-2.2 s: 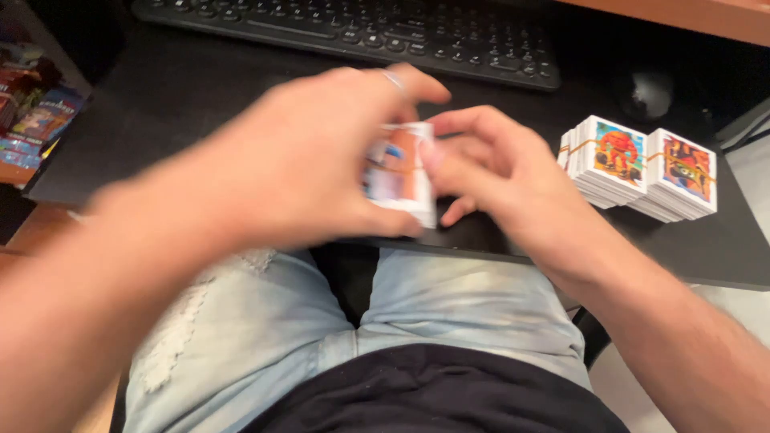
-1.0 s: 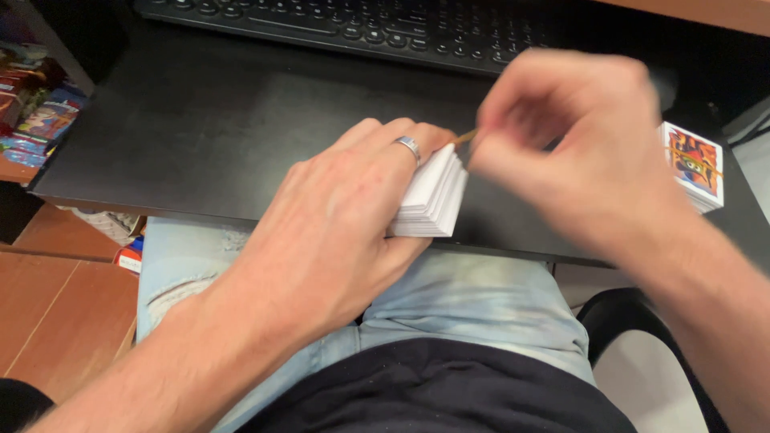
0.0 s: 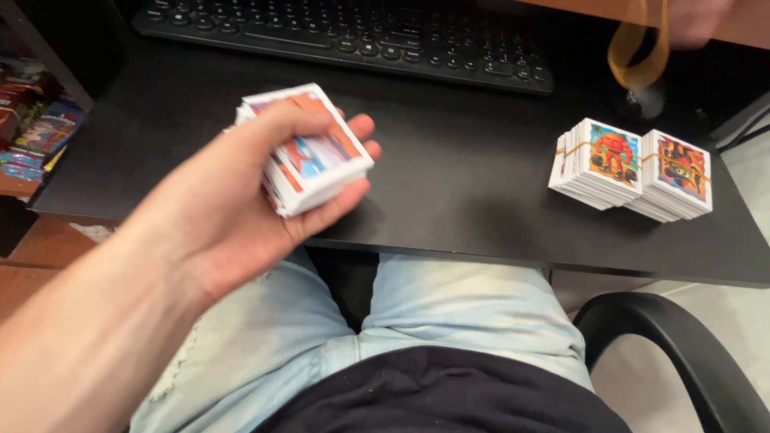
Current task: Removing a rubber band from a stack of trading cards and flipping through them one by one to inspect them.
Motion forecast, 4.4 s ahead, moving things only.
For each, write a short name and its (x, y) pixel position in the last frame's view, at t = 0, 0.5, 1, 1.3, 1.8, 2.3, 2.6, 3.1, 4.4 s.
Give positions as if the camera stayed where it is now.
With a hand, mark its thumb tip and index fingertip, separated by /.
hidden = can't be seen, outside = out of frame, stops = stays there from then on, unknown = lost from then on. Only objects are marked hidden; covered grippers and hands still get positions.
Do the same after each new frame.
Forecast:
stack of trading cards: (307, 148) (324, 164) (335, 208) (367, 199) (351, 177) (318, 169) (330, 165) (326, 167) (318, 162)
small pile of trading cards: hidden hidden hidden hidden hidden (400, 177) (426, 162) (435, 138) (436, 139)
left hand: (332, 123)/(328, 111) (345, 139)/(355, 134) (374, 191)/(383, 196) (379, 169)/(419, 187) (367, 166)/(387, 149) (362, 165)/(372, 141) (367, 170)/(366, 141) (356, 171)/(366, 141) (349, 149)/(356, 134)
right hand: (657, 6)/(664, 14) (509, 87)/(510, 27) (308, 272)/(251, 110) (309, 268)/(292, 178) (370, 151)/(346, 138) (370, 157)/(352, 176) (391, 109)/(371, 136) (417, 125)/(395, 99) (422, 121)/(400, 96)

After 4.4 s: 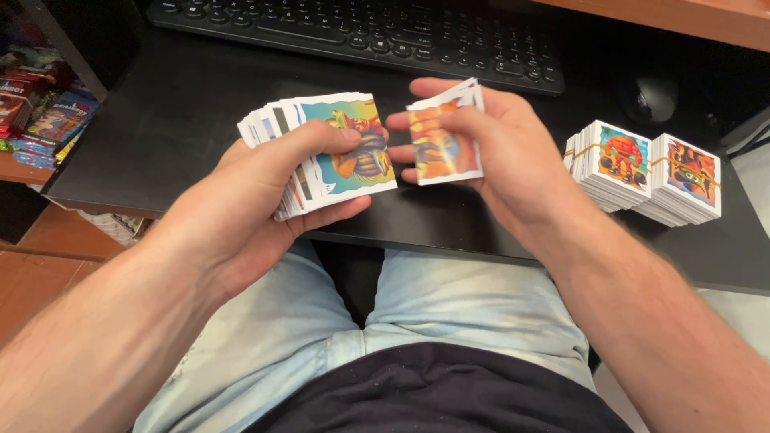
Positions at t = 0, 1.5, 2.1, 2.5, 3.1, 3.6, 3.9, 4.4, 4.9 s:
small pile of trading cards: (445, 135) (430, 140) (434, 129) (422, 132) (446, 122) (425, 133) (423, 142) (437, 137) (427, 143)
left hand: (359, 140)/(366, 126) (365, 156)/(365, 135) (361, 159)/(361, 131) (355, 156)/(356, 124) (349, 149)/(352, 128) (354, 152)/(356, 127) (371, 160)/(375, 132) (362, 165)/(367, 147) (367, 175)/(375, 145)
right hand: (432, 115)/(411, 90) (414, 128)/(382, 92) (413, 96)/(384, 87) (403, 118)/(374, 92) (435, 108)/(400, 82) (395, 121)/(374, 91) (362, 97)/(357, 112) (420, 118)/(384, 99) (404, 127)/(374, 108)

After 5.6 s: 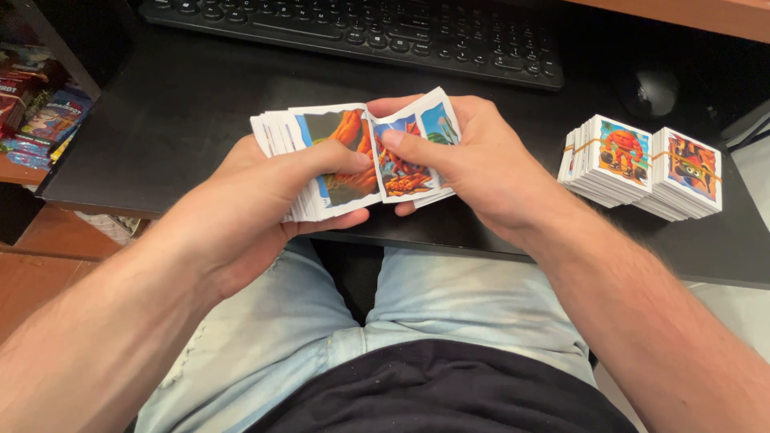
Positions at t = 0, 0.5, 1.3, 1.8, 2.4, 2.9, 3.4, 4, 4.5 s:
stack of trading cards: (321, 160) (329, 157) (311, 144) (326, 150) (320, 155) (332, 157) (328, 161) (324, 150) (326, 162)
small pile of trading cards: (415, 150) (441, 144) (442, 144) (433, 148) (414, 149) (431, 146) (431, 138) (442, 129) (434, 144)
left hand: (370, 161)/(378, 139) (366, 160)/(375, 140) (350, 135)/(349, 118) (366, 143)/(366, 123) (377, 159)/(379, 131) (377, 163)/(375, 136) (367, 167)/(377, 137) (360, 154)/(365, 139) (365, 167)/(368, 141)
right hand: (377, 137)/(360, 116) (417, 100)/(390, 109) (430, 126)/(393, 111) (411, 77)/(383, 114) (354, 116)/(352, 136) (375, 98)/(374, 120) (392, 103)/(373, 102) (431, 110)/(389, 90) (411, 133)/(387, 106)

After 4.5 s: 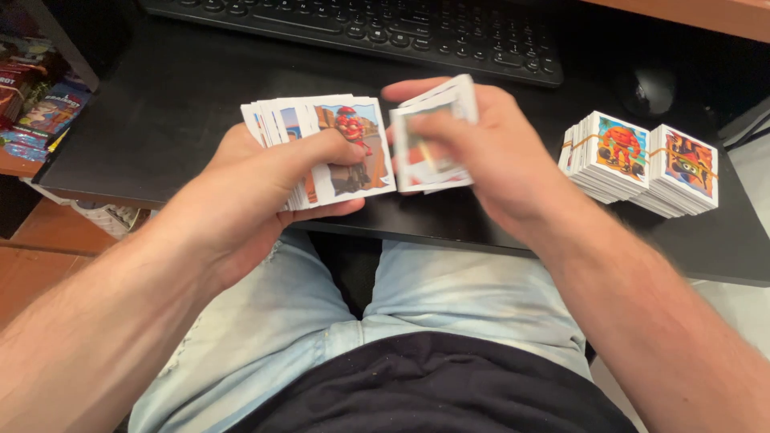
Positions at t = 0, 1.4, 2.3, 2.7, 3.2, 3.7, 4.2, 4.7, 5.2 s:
stack of trading cards: (325, 150) (313, 140) (302, 138) (323, 143) (321, 148) (315, 144) (308, 151) (331, 153) (325, 149)
small pile of trading cards: (433, 136) (439, 118) (401, 139) (414, 138) (438, 134) (429, 129) (401, 144) (422, 146) (438, 129)
left hand: (363, 156)/(367, 131) (349, 141)/(356, 125) (354, 137)/(353, 126) (362, 142)/(359, 125) (360, 151)/(357, 135) (358, 147)/(369, 122) (369, 151)/(374, 128) (380, 158)/(375, 134) (366, 148)/(366, 127)
right hand: (410, 124)/(386, 96) (421, 98)/(380, 79) (352, 114)/(354, 130) (343, 97)/(336, 107) (424, 113)/(388, 94) (404, 108)/(381, 89) (359, 125)/(349, 110) (349, 118)/(340, 122) (415, 122)/(390, 93)

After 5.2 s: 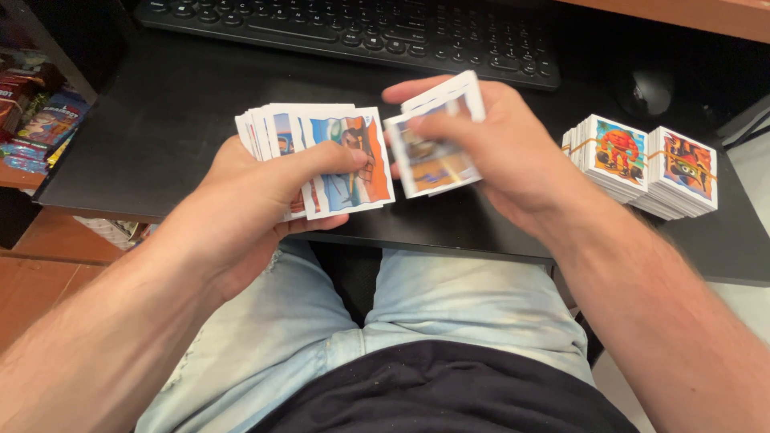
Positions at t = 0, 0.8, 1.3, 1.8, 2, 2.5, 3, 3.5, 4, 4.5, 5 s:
stack of trading cards: (322, 160) (322, 160) (319, 158) (304, 154) (312, 149) (298, 150) (320, 151) (299, 157) (300, 155) (309, 151) (293, 154)
small pile of trading cards: (436, 136) (423, 144) (437, 135) (425, 144) (445, 129) (401, 140) (440, 143) (402, 148) (400, 152) (422, 138) (400, 143)
left hand: (363, 159)/(363, 136) (362, 164)/(369, 144) (350, 154)/(370, 136) (344, 145)/(347, 134) (342, 140)/(351, 119) (338, 139)/(350, 123) (351, 153)/(360, 126) (352, 157)/(357, 136) (357, 156)/(357, 131) (352, 153)/(345, 135) (357, 157)/(363, 129)
right hand: (411, 129)/(387, 101) (366, 103)/(357, 117) (415, 113)/(381, 101) (381, 132)/(371, 108) (432, 110)/(392, 91) (362, 124)/(352, 103) (426, 121)/(392, 101) (358, 128)/(350, 117) (355, 133)/(355, 112) (382, 122)/(371, 92) (348, 132)/(343, 107)

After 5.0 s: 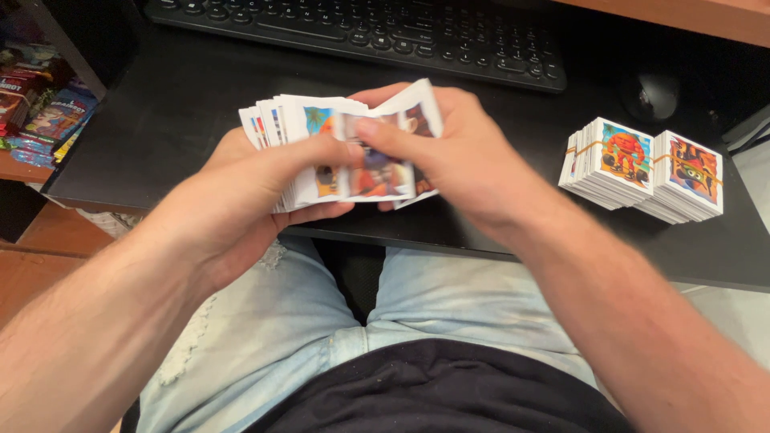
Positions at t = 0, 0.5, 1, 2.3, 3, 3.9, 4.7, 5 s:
stack of trading cards: (301, 150) (325, 145) (320, 149) (314, 139) (314, 143) (319, 148) (318, 143) (299, 146)
small pile of trading cards: (407, 142) (417, 139) (443, 128) (444, 120) (442, 121) (436, 127) (442, 127) (400, 136)
left hand: (364, 154)/(370, 127) (369, 155)/(362, 127) (358, 151)/(357, 131) (349, 134)/(344, 113) (353, 140)/(354, 127) (362, 150)/(356, 130) (359, 145)/(359, 126) (357, 143)/(358, 122)
right hand: (356, 130)/(351, 106) (348, 111)/(340, 118) (423, 100)/(391, 88) (421, 97)/(387, 83) (432, 99)/(388, 82) (414, 104)/(385, 88) (415, 83)/(383, 87) (357, 120)/(348, 98)

